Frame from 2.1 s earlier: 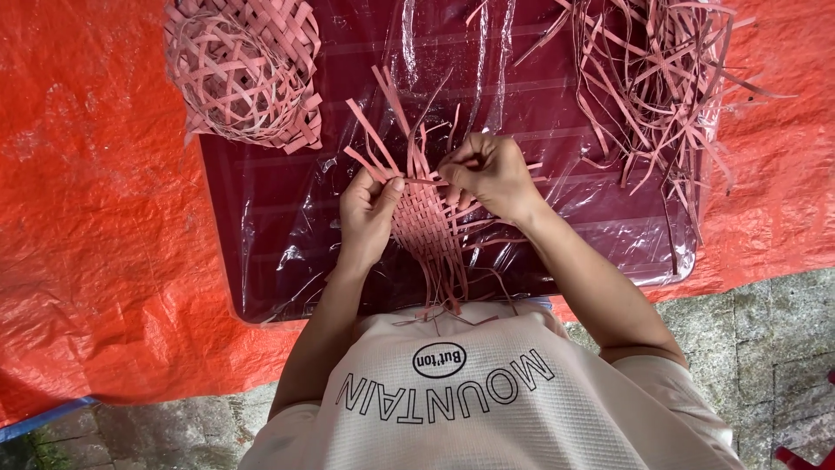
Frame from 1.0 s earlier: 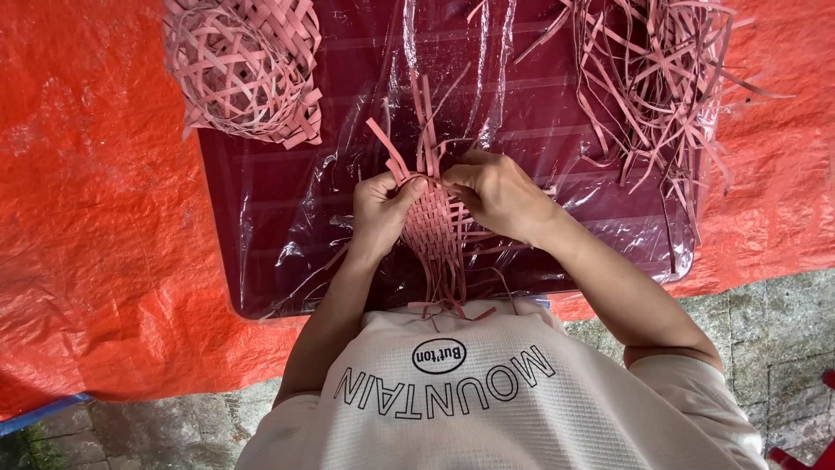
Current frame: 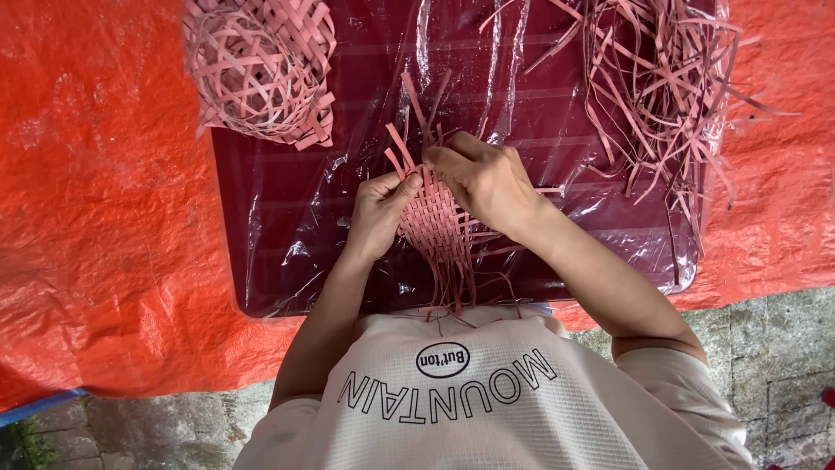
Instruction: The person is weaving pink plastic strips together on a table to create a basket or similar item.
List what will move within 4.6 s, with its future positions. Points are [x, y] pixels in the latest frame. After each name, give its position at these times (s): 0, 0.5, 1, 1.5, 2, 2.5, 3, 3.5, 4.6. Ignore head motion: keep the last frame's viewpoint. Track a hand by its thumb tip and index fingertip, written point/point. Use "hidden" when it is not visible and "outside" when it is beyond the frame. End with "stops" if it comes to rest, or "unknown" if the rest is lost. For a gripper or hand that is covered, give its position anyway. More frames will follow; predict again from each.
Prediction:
left hand: [423, 173]/[432, 164] [413, 168]/[427, 161] [404, 175]/[411, 182] [416, 179]/[415, 186] [418, 180]/[419, 192] [425, 180]/[430, 188] [443, 186]/[442, 191] [438, 178]/[440, 183] [439, 173]/[442, 171]
right hand: [443, 164]/[429, 161] [450, 198]/[446, 197] [454, 184]/[457, 194] [464, 193]/[464, 205] [449, 188]/[461, 197] [448, 191]/[464, 204] [447, 190]/[463, 207] [446, 192]/[452, 193] [450, 183]/[456, 184]

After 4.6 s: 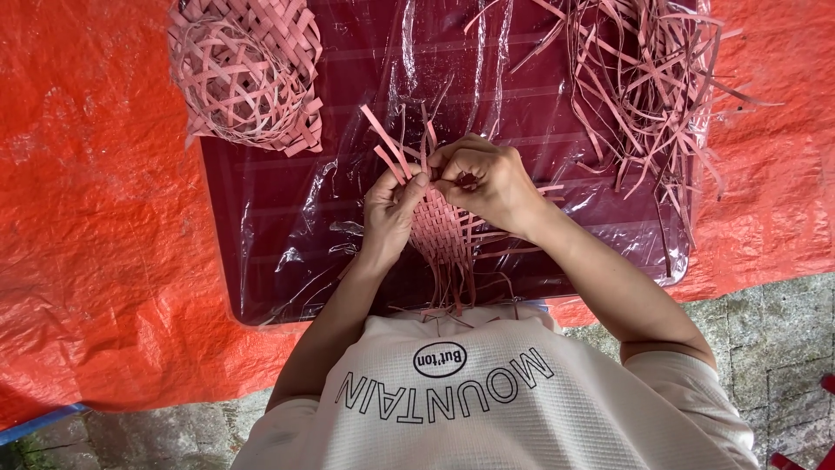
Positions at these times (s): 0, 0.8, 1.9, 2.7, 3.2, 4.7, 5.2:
left hand: [428, 176]/[431, 173] [433, 178]/[439, 184] [423, 182]/[430, 181] [421, 183]/[432, 184] [412, 173]/[421, 177] [440, 190]/[432, 176] [411, 178]/[417, 184]
right hand: [438, 185]/[444, 186] [445, 188]/[450, 186] [432, 186]/[430, 179] [432, 193]/[427, 178] [434, 198]/[438, 197] [460, 196]/[447, 193] [459, 183]/[440, 173]

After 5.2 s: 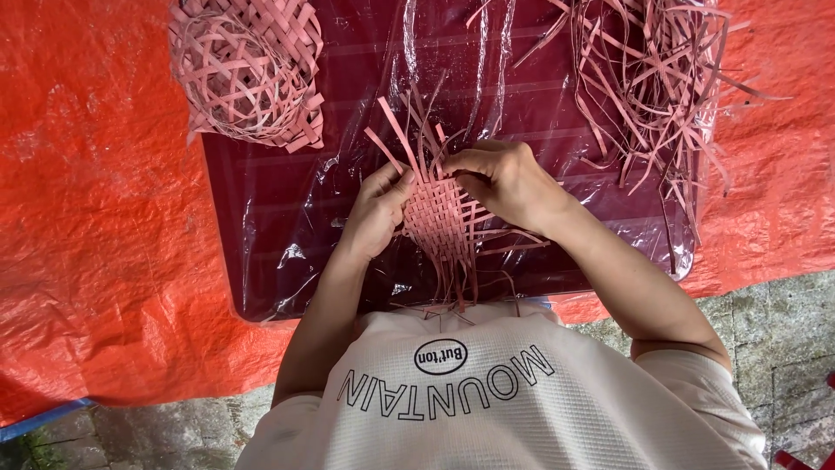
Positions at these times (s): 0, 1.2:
right hand: [462, 179]/[442, 169] [467, 180]/[454, 183]

